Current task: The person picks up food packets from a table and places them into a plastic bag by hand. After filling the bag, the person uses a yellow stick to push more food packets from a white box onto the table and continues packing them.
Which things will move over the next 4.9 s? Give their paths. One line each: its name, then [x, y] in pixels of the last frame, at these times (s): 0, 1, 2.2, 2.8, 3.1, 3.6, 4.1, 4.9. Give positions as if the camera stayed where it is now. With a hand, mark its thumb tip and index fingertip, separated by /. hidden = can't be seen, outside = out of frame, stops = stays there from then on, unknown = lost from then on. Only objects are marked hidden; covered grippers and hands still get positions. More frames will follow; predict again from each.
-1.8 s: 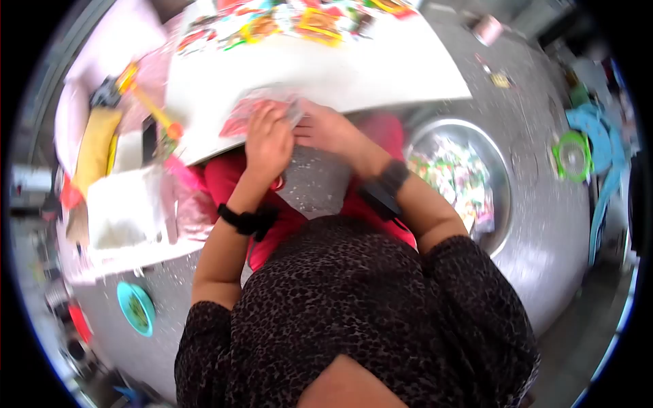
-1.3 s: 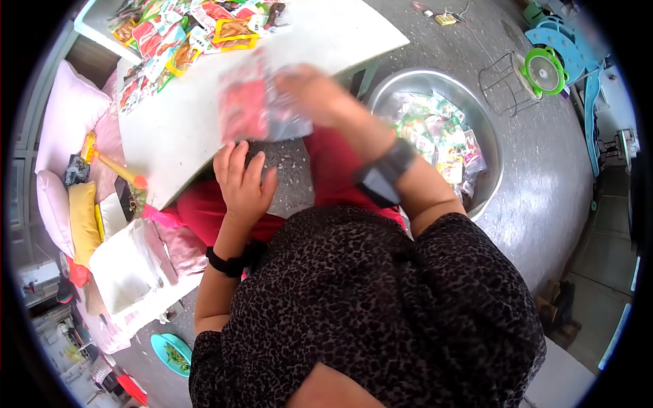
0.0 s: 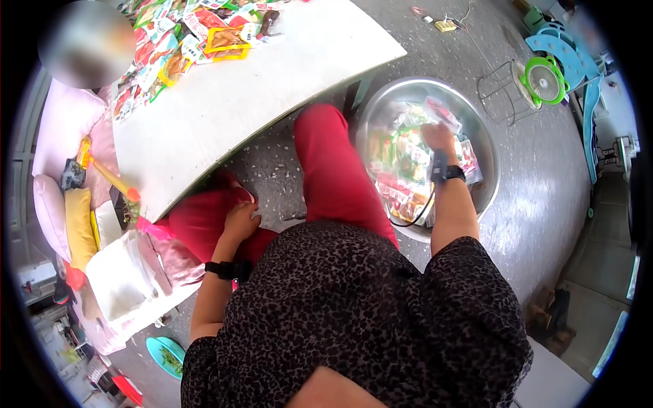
clear bag of red food packets: [440, 114] hidden hidden [406, 115] stops
clear plastic bag: hidden hidden [140, 272] [136, 208] [200, 152] [190, 149] [182, 150] [175, 126]
left hand: [258, 217]/[255, 208] [127, 270]/[121, 271] [124, 281]/[126, 282] [114, 201]/[125, 194] [144, 162]/[167, 138] [158, 161]/[161, 162] [215, 142]/[208, 145] [186, 142]/[185, 143]
right hand: [439, 124]/[430, 124] [304, 122]/[304, 112] [307, 121]/[305, 113] [253, 136]/[253, 127] [232, 127]/[219, 130] [221, 123]/[225, 124] [202, 131]/[211, 131] [208, 122]/[209, 121]

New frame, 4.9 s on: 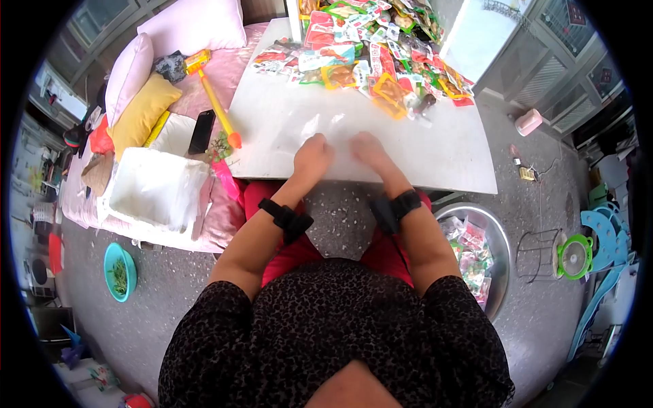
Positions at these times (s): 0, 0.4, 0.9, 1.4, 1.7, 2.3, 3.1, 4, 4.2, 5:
clear plastic bag: [324, 128] [314, 131] [313, 130] [317, 136] [320, 135] [320, 137] [333, 139] [325, 132] stops
yellow food packet: [389, 95] [386, 89] [406, 88] [389, 142] [384, 142] [385, 168] [373, 166] [330, 131] stops
left hand: [328, 148]/[324, 147] [338, 160]/[335, 159] [339, 157]/[336, 155] [348, 157]/[344, 155] [351, 159]/[348, 157] [351, 159]/[348, 158] [358, 165]/[358, 163] [351, 163]/[348, 163] [350, 165]/[347, 165] [357, 159]/[353, 150]
right hand: [349, 146]/[349, 146] [388, 103]/[392, 92] [408, 99]/[411, 96] [391, 152]/[391, 151] [381, 155]/[381, 153] [394, 158]/[391, 154] [380, 153]/[378, 149] [373, 139]/[372, 138] [384, 114]/[389, 106] [396, 128]/[393, 124]

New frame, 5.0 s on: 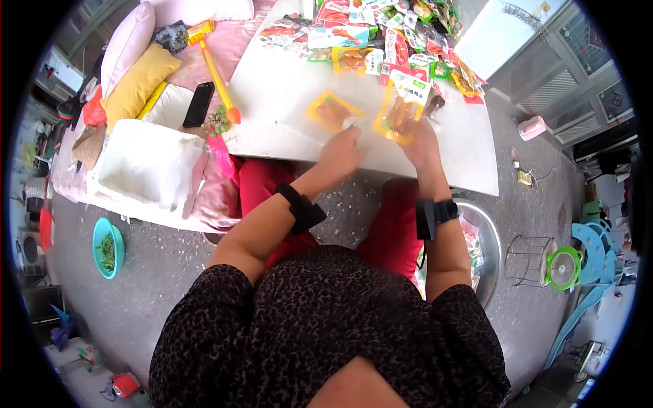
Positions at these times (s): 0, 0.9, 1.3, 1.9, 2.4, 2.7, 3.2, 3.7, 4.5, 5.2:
clear plastic bag: [326, 114] [326, 118] [327, 117] [326, 118] [337, 121] [335, 123] [340, 138] [340, 138] [340, 138] [332, 125]
yellow food packet: [336, 112] [338, 114] [338, 112] [337, 111] [343, 111] [344, 112] [355, 122] [355, 122] [350, 120] [345, 118]
yellow food packet: [401, 106] [407, 158] [408, 148] [396, 143] [342, 131] [336, 131] [342, 145] [342, 145] [342, 145] [327, 132]
yellow food packet: [355, 60] [355, 60] [355, 60] [355, 60] [355, 60] [355, 60] [355, 60] [360, 62] [369, 119] [411, 174]
left hand: [364, 146]/[361, 136] [364, 152]/[353, 141] [364, 143]/[359, 142] [362, 139]/[358, 139] [376, 149]/[370, 151] [372, 155]/[368, 155] [351, 107]/[347, 106] [340, 71]/[342, 71] [364, 108]/[374, 96] [372, 159]/[370, 144]
right hand: [407, 118]/[404, 114] [425, 163]/[424, 154] [424, 154]/[425, 147] [413, 149]/[413, 142] [380, 141]/[375, 140] [377, 145]/[377, 148] [395, 142]/[397, 136] [395, 141]/[397, 137] [405, 138]/[417, 126] [431, 181]/[428, 176]

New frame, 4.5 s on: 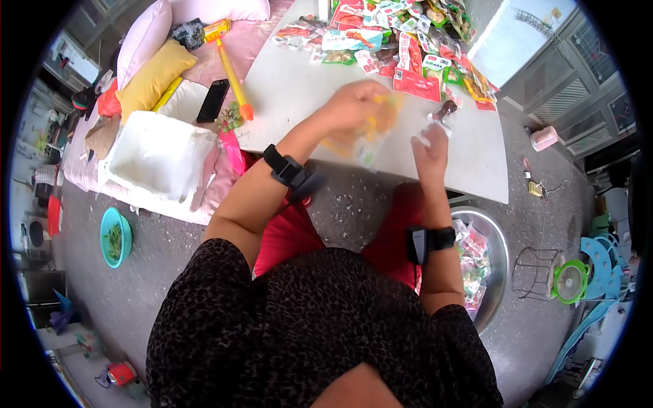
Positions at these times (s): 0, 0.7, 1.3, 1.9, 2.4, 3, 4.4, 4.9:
clear plastic bag: [352, 140] [344, 126] [347, 125] [348, 130] [350, 131] [350, 128] [358, 121] [352, 123]
yellow food packet: [352, 146] [338, 132] [339, 132] [344, 137] [347, 138] [344, 135] [355, 131] [345, 123]
yellow food packet: [379, 118] [420, 176] [415, 161] [421, 172] [413, 188] [430, 170] [442, 181] [431, 159]
left hand: [374, 107]/[385, 96] [382, 159]/[380, 145] [372, 149]/[370, 147] [395, 155]/[388, 151] [395, 176]/[394, 152] [377, 168]/[380, 149] [383, 101]/[383, 97] [388, 155]/[377, 144]
right hand: [415, 139]/[427, 128] [440, 184]/[437, 179] [431, 166]/[428, 165] [436, 184]/[435, 179] [446, 196]/[430, 185] [442, 182]/[445, 176] [455, 195]/[456, 191] [440, 165]/[441, 163]

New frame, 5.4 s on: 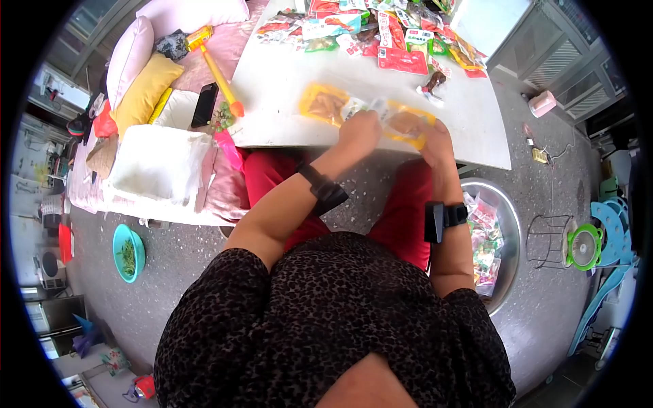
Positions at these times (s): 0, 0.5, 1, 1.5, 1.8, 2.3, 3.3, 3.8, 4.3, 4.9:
clear plastic bag: [337, 106] [343, 107] [340, 106] [342, 107] [341, 104] [369, 162] [495, 279] [487, 305] [467, 290] hidden
yellow food packet: [401, 121] [355, 108] [343, 99] [344, 99] [346, 98] [374, 175] [491, 278] [484, 303] hidden hidden
left hand: [375, 124]/[372, 125] [380, 131]/[378, 129] [377, 136]/[375, 136] [367, 156]/[373, 133] [354, 135]/[361, 126] [360, 127]/[364, 121] [314, 183]/[314, 180] [318, 185]/[316, 181] [317, 182]/[316, 179] [219, 157]/[215, 152]
right hand: [420, 120]/[416, 114] [385, 113]/[379, 109] [367, 108]/[359, 99] [374, 119]/[370, 113] [401, 120]/[402, 115] [395, 143]/[402, 114] [502, 280]/[502, 284] [488, 315]/[487, 317] [471, 289]/[472, 293] [420, 167]/[427, 157]

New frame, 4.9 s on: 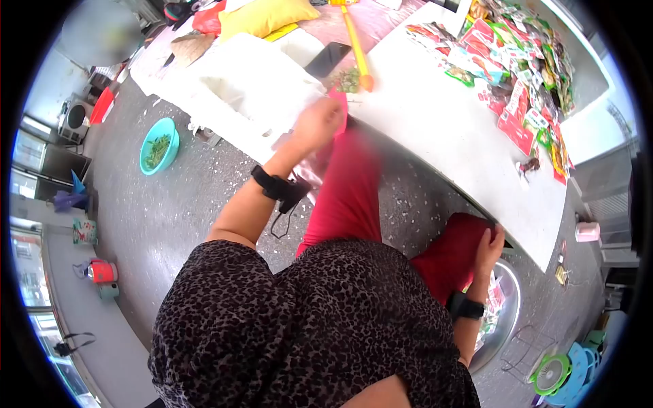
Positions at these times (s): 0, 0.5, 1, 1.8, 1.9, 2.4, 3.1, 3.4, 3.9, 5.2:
clear plastic bag: hidden hidden hidden hidden hidden [278, 101] [336, 81] [499, 188] [469, 164] [451, 142]
left hand: [339, 115]/[338, 107] [263, 99]/[261, 99] [289, 72]/[283, 77] [278, 105]/[278, 106] [287, 113]/[281, 112] [275, 83]/[265, 84] [367, 53]/[363, 55] [511, 152]/[511, 158] [450, 122]/[448, 127] [465, 147]/[460, 148]

